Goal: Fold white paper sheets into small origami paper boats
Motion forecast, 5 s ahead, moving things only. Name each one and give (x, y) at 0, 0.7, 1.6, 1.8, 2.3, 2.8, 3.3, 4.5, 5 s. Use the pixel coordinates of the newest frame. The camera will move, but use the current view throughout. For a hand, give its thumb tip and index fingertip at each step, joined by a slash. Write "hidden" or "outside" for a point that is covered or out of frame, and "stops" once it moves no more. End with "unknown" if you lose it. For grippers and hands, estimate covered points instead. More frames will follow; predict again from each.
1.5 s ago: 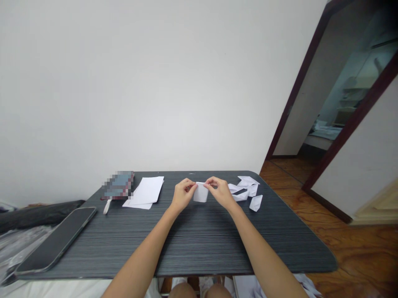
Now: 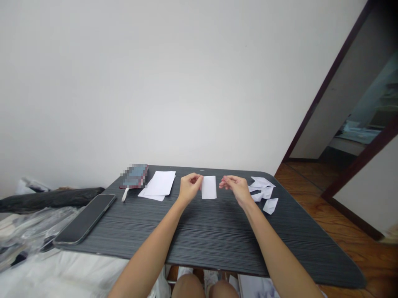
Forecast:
folded white paper sheet: (209, 187) (209, 191) (200, 183) (202, 186) (216, 185) (214, 184) (216, 185) stops
left hand: (204, 179)/(205, 183) (204, 180)/(205, 184) (192, 174)/(196, 180) (193, 174)/(197, 174) (210, 187)/(212, 182) (208, 182)/(210, 182) (209, 181)/(210, 177) (208, 185)/(212, 178) (207, 186)/(210, 191)
right hand: (223, 177)/(220, 181) (213, 183)/(208, 187) (210, 186)/(210, 194) (209, 183)/(205, 185) (220, 178)/(219, 182) (216, 182)/(216, 182) (218, 179)/(222, 183) (218, 188)/(219, 169) (224, 194)/(216, 181)

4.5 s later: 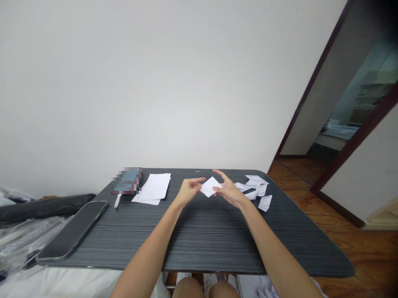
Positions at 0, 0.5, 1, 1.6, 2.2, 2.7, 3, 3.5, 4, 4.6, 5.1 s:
folded white paper sheet: (210, 187) (212, 189) (213, 191) (216, 193) (215, 196) (213, 190) (213, 191) (212, 191) (206, 197) (210, 199) (208, 195)
left hand: (204, 186)/(207, 179) (202, 187)/(206, 192) (208, 187)/(207, 198) (208, 189)/(209, 194) (209, 191)/(209, 195) (206, 184)/(211, 183) (206, 183)/(207, 182) (206, 184)/(207, 183) (207, 187)/(205, 188) (211, 205)/(210, 201) (210, 200)/(207, 199)
right hand: (213, 189)/(214, 170) (220, 194)/(211, 182) (214, 190)/(208, 190) (218, 192)/(213, 192) (214, 189)/(211, 192) (215, 185)/(210, 184) (212, 188)/(209, 184) (211, 189)/(210, 185) (210, 192)/(210, 191) (211, 193)/(209, 192) (210, 197)/(209, 199)

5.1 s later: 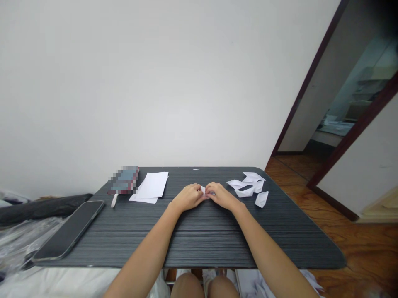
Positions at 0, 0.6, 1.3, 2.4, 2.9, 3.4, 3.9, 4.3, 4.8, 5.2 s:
folded white paper sheet: (204, 193) (202, 192) (203, 192) (204, 190) (202, 194) (203, 191) (204, 191) (203, 192) (200, 191) (198, 184)
left hand: (206, 198)/(203, 197) (197, 190)/(197, 193) (196, 192)/(200, 195) (194, 189)/(199, 191) (198, 197)/(197, 199) (196, 192)/(196, 192) (199, 194)/(204, 196) (194, 200)/(195, 202) (191, 195)/(191, 199) (191, 185)/(194, 186)
right hand: (207, 195)/(205, 196) (209, 190)/(207, 192) (213, 194)/(206, 195) (214, 191)/(212, 193) (210, 195)/(209, 197) (211, 193)/(210, 193) (211, 197)/(204, 197) (213, 203)/(211, 200) (202, 194)/(205, 189) (203, 187)/(203, 187)

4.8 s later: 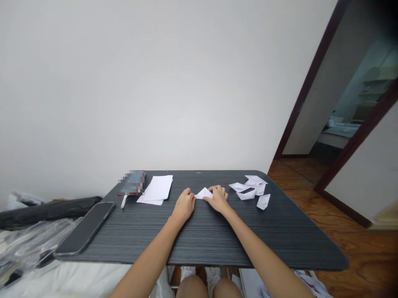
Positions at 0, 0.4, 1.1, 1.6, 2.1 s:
left hand: (195, 197)/(196, 201) (195, 188)/(199, 189) stops
right hand: (206, 197)/(209, 192) (207, 190)/(207, 190) (215, 192)/(209, 179) (215, 189)/(211, 186) (215, 191)/(213, 189)

